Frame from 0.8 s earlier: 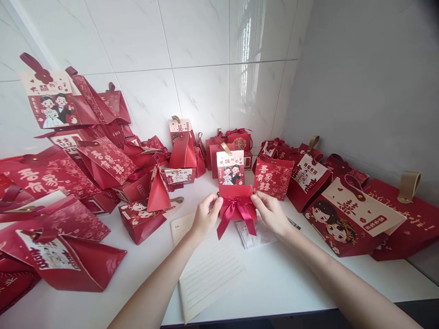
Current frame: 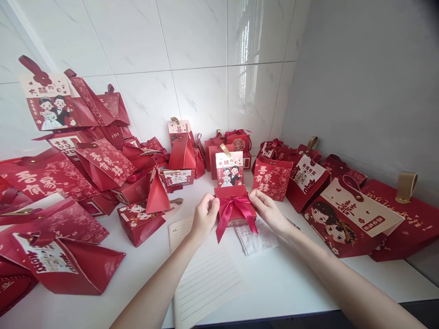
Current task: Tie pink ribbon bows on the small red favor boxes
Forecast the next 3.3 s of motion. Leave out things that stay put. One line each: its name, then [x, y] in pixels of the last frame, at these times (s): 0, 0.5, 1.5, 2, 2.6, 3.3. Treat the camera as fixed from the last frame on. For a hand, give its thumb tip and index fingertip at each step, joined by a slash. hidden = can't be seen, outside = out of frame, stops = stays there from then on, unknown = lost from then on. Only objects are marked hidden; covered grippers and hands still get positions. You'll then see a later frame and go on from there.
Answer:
small red favor box with pink bow: [233, 205] [233, 204] [239, 201] [238, 202] [238, 202] [244, 192]
left hand: [217, 199]/[213, 209] [215, 196]/[210, 206] [238, 223]/[246, 225] [237, 223]/[244, 224] [240, 224]/[245, 228] [224, 203]/[220, 181]
right hand: [250, 194]/[252, 203] [241, 225]/[248, 178] [239, 217]/[261, 179] [238, 219]/[259, 180] [238, 219]/[259, 179] [254, 189]/[237, 202]

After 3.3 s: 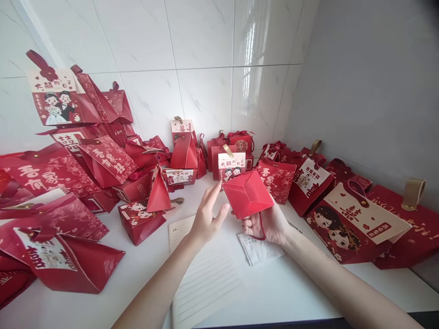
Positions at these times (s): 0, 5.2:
left hand: [227, 204]/[223, 181] [15, 280]/outside
right hand: [256, 191]/[240, 204] [269, 211]/[272, 218]

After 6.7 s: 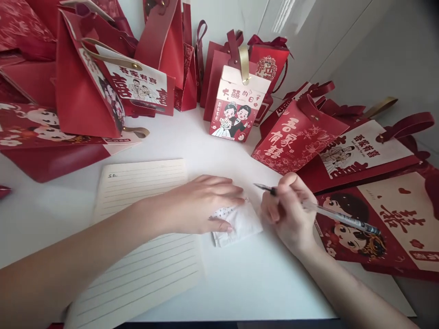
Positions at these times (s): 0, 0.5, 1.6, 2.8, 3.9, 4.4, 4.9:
small red favor box with gold emblem and pink bow: [266, 66] [266, 66] [266, 66] [266, 66] [252, 49] outside [191, 136]
black and clear pen: [319, 210] [287, 194] [285, 194] [255, 196] [273, 218] stops
left hand: [233, 230]/[247, 207] [231, 232]/[247, 206] [230, 233]/[246, 204] [231, 214]/[235, 203] [224, 215]/[227, 172] [225, 211]/[231, 181] unknown
right hand: [285, 182]/[281, 196] [249, 187]/[266, 208] [249, 190]/[265, 209] [277, 180]/[259, 162] [239, 49]/[267, 41] outside [229, 164]/[248, 120]

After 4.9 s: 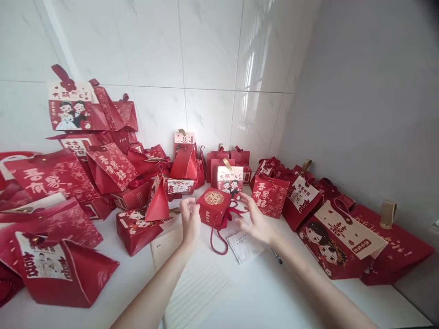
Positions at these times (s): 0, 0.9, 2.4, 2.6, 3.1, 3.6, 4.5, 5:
small red favor box with gold emblem and pink bow: [214, 207] [225, 207] [237, 202] [225, 219] [226, 216] [225, 217] stops
right hand: [237, 219]/[240, 193] [241, 223]/[254, 193] [243, 219]/[252, 188] [234, 234]/[240, 196] [234, 234]/[240, 194] [234, 235]/[238, 195] [228, 231]/[236, 248] [235, 237]/[240, 248]

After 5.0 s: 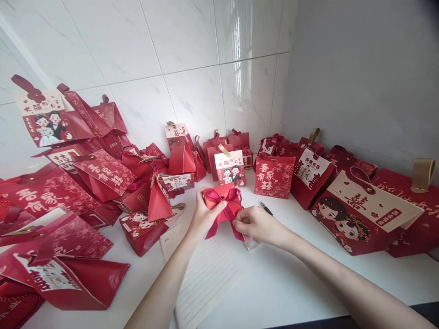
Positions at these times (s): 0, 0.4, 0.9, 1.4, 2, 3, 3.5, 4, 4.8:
left hand: [224, 199]/[211, 190] [225, 200]/[213, 191] [224, 200]/[211, 191] [225, 200]/[212, 193] [228, 202]/[215, 191] [217, 199]/[216, 209] [215, 198]/[214, 210] [215, 196]/[213, 208] [214, 196]/[209, 190]
right hand: [237, 224]/[244, 234] [251, 224]/[256, 231] [224, 264]/[232, 275] [225, 242]/[229, 249] [229, 245]/[242, 256] [237, 195]/[249, 203] [239, 194]/[251, 203] [241, 191]/[251, 199] [234, 216]/[230, 219]

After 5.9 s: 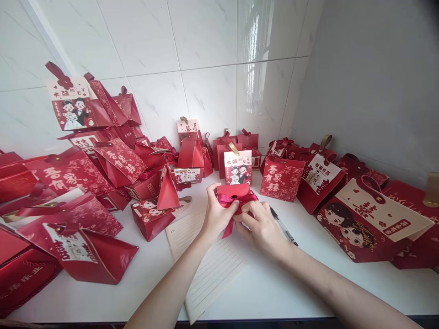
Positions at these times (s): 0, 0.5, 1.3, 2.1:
right hand: [239, 215]/[238, 222] [238, 218]/[236, 228] [239, 221]/[236, 229] [239, 222]/[238, 232]

